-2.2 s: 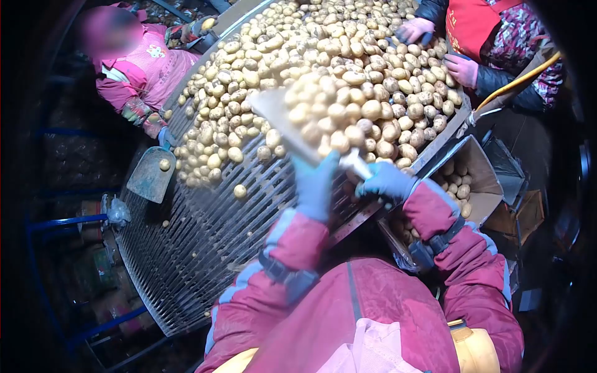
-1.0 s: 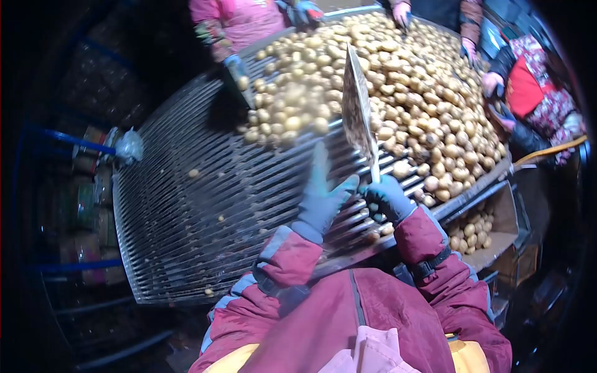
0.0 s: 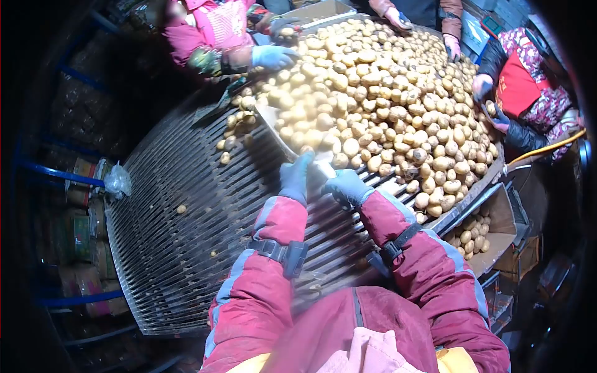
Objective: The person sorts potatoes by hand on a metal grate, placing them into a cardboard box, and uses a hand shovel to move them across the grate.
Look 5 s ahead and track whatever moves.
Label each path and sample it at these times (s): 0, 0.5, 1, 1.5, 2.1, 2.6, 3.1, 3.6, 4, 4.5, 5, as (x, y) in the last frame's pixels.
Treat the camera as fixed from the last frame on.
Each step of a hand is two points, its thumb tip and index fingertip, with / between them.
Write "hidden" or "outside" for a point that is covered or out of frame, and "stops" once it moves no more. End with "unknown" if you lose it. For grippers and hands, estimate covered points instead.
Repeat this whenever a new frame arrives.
metal hand shovel: (291, 140) (342, 101) (341, 147) (498, 223) (502, 294) (493, 292) (485, 290) stops
left hand: (307, 151)/(308, 160) (366, 139)/(343, 125) (331, 230)/(309, 206) (367, 285)/(371, 255) (361, 282)/(373, 255) (358, 282)/(365, 252) (368, 281)/(367, 249) (391, 221)/(386, 199) (381, 194)/(372, 172) (372, 164)/(347, 134) (370, 161)/(346, 131)
right hand: (322, 193)/(326, 190) (359, 183)/(358, 184) (367, 224)/(366, 217) (481, 286)/(480, 281) (499, 317)/(496, 318) (484, 279)/(479, 285) (517, 256)/(513, 253) (438, 200)/(434, 197) (447, 171)/(446, 164) (486, 176)/(492, 175) (477, 175)/(492, 172)

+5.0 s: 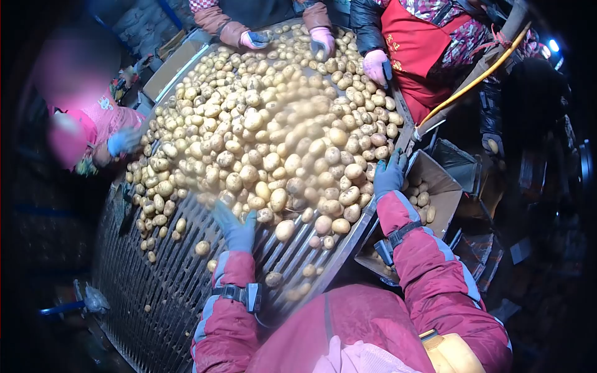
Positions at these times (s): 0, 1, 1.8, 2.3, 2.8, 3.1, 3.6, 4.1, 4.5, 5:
round pinkish potato: hidden hidden (378, 137) (370, 181) (379, 208) (407, 233) (439, 267) (496, 287) (498, 285) (492, 279)
left hand: (253, 213)/(216, 200) (275, 204)/(255, 184) (281, 208)/(261, 184) (281, 207)/(262, 183) (279, 207)/(262, 183) (279, 205)/(262, 182) (273, 206)/(257, 182) (273, 209)/(253, 186) (274, 212)/(250, 189) (277, 213)/(252, 189)
right hand: (381, 161)/(399, 148) (383, 162)/(399, 148) (373, 139)/(376, 129) (378, 155)/(350, 163) (391, 185)/(362, 185) (415, 213)/(390, 210) (444, 260)/(426, 255) (504, 278)/(495, 274) (508, 276)/(499, 271) (499, 268)/(485, 267)

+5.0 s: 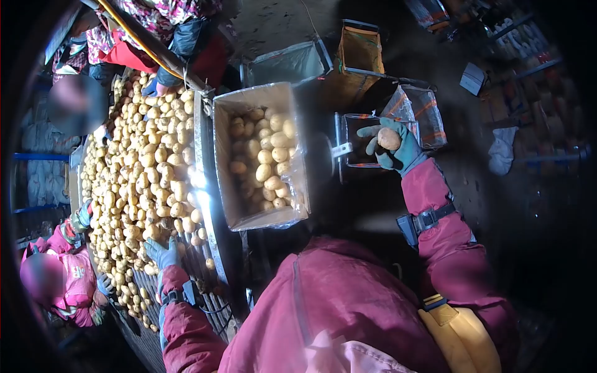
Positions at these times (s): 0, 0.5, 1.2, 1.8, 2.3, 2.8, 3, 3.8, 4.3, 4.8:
round pinkish potato: (389, 139) (358, 147) hidden hidden hidden hidden hidden hidden hidden hidden
oval yellow potato: hidden hidden hidden hidden hidden (120, 269) (122, 273) (103, 203) (125, 189) hidden
left hand: (172, 238)/(146, 237) (174, 236)/(148, 236) (183, 255)/(160, 248) (156, 255)/(142, 249) (138, 288)/(131, 290) (121, 267)/(116, 269) (114, 275)/(116, 267) (108, 208)/(104, 204) (112, 180)/(121, 168) (141, 233)/(120, 240)
right hand: (387, 120)/(364, 134) (380, 108)/(373, 109) (172, 217)/(174, 221) (165, 181)/(165, 175) (177, 169)/(170, 154) (175, 171)/(168, 155) unknown

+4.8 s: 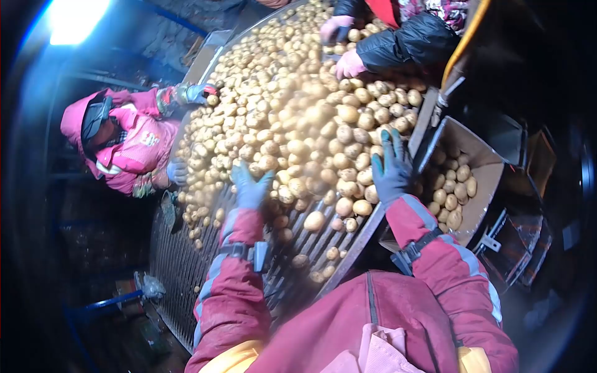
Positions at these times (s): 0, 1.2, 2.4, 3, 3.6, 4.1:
left hand: (275, 170)/(241, 158) (292, 221)/(274, 201) (285, 318)/(275, 311) stops
right hand: (377, 155)/(385, 133) (371, 156)/(378, 134) (262, 142)/(262, 131) (259, 138)/(261, 132) (308, 201)/(304, 203) (226, 193)/(229, 180)

